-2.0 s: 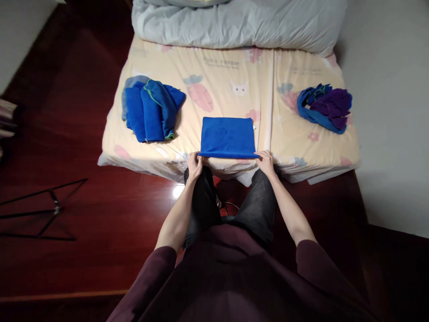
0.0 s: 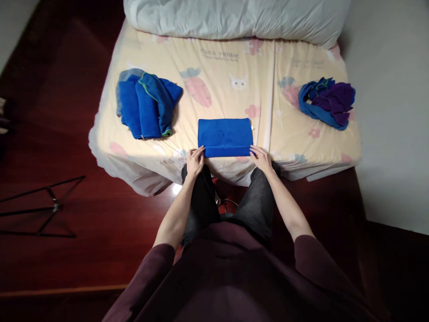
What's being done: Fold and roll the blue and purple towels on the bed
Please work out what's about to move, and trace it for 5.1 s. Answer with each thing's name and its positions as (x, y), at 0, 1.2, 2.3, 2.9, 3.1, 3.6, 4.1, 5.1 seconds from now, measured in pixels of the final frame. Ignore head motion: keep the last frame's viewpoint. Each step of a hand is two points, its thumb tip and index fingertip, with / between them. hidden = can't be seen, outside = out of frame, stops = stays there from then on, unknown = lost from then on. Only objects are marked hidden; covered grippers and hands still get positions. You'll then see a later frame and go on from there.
royal blue towel: (225, 138) (225, 139) (225, 142) (225, 141) (225, 141) (225, 140) (226, 145) (226, 148)
left hand: (203, 154)/(206, 149) (199, 149)/(198, 150) (198, 152)/(196, 147) (206, 156)/(206, 146) (207, 158)/(205, 145) (203, 155)/(203, 147) (201, 152)/(199, 150) (198, 144)/(199, 149)
right hand: (251, 153)/(247, 150) (253, 148)/(253, 146) (254, 148)/(258, 143) (247, 156)/(247, 146) (248, 155)/(246, 144) (253, 153)/(248, 144) (254, 148)/(254, 144) (249, 142)/(250, 142)

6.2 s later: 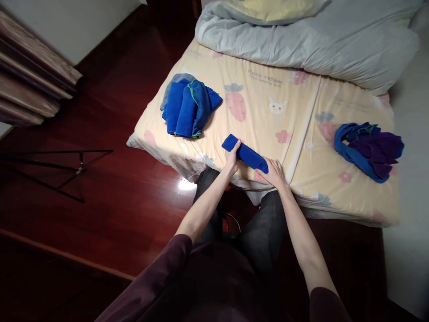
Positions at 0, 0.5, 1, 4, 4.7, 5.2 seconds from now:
royal blue towel: (246, 155) (227, 115) (215, 112) (214, 117) stops
purple towel: (379, 148) (379, 148) (379, 148) (381, 148) (417, 211) (289, 195)
left hand: (241, 139)/(238, 141) (230, 112)/(221, 101) (216, 104)/(206, 94) (245, 143)/(254, 140) outside (290, 192)/(286, 188)
right hand: (258, 168)/(261, 157) (211, 140)/(221, 130) (201, 130)/(210, 122) (394, 154)/(392, 153) unknown

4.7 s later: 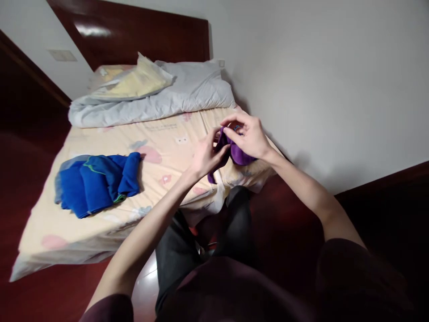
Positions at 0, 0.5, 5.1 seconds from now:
purple towel: (233, 150) (205, 184) (198, 173)
left hand: (233, 146)/(228, 131) (177, 178)/(176, 178) (179, 187)/(182, 181)
right hand: (221, 125)/(221, 124) (221, 196)/(222, 181) (249, 160)/(252, 154)

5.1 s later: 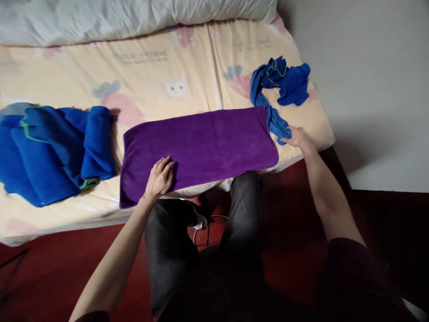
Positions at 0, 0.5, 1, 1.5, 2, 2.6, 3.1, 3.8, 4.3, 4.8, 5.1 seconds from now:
purple towel: (201, 150) (205, 149) (206, 150) (208, 149) (208, 148) (201, 145) (199, 146) (199, 143) (207, 143) (204, 146) (201, 146)
teal-blue towel: (268, 109) (291, 75) (288, 81) stops
left hand: (172, 173)/(177, 162) (146, 148)/(148, 142) (148, 129)/(144, 129) (142, 132)/(137, 131) (134, 127)/(126, 126) (130, 122)/(120, 115) (147, 127)/(137, 117) (146, 181)/(135, 168) (128, 189)/(123, 185) (141, 199)/(132, 184) (148, 214)/(134, 201)
right hand: (280, 138)/(286, 128) (269, 112)/(274, 104) (262, 109)/(261, 106) (262, 109)/(262, 105) (264, 104)/(267, 101) (260, 100)/(263, 95) (250, 107)/(255, 100) (261, 147)/(265, 135) (270, 160)/(274, 150) (254, 160)/(257, 150) (255, 164)/(257, 157)

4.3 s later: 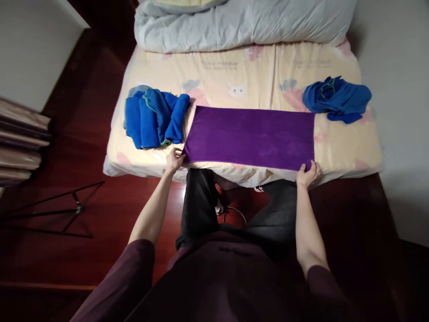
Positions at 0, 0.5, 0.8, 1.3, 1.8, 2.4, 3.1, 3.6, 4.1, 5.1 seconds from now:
purple towel: (251, 137) (249, 138) (247, 138) (247, 138) (247, 138) (247, 138) (246, 139) (247, 135) (258, 131) (293, 56)
left hand: (185, 156)/(182, 152) (192, 165)/(189, 153) (193, 177)/(187, 165) (206, 183)/(202, 173) (207, 182)/(204, 172) (250, 130)/(253, 129) (255, 111)/(254, 109) (256, 96)/(258, 93) (265, 45)/(259, 41) outside
right hand: (304, 166)/(309, 159) (287, 162)/(293, 154) (288, 165)/(291, 160) (248, 166)/(249, 168) (248, 163)/(248, 166) (248, 164)/(247, 166) (249, 167)/(247, 165) (251, 165)/(248, 171) (310, 159)/(312, 159) unknown

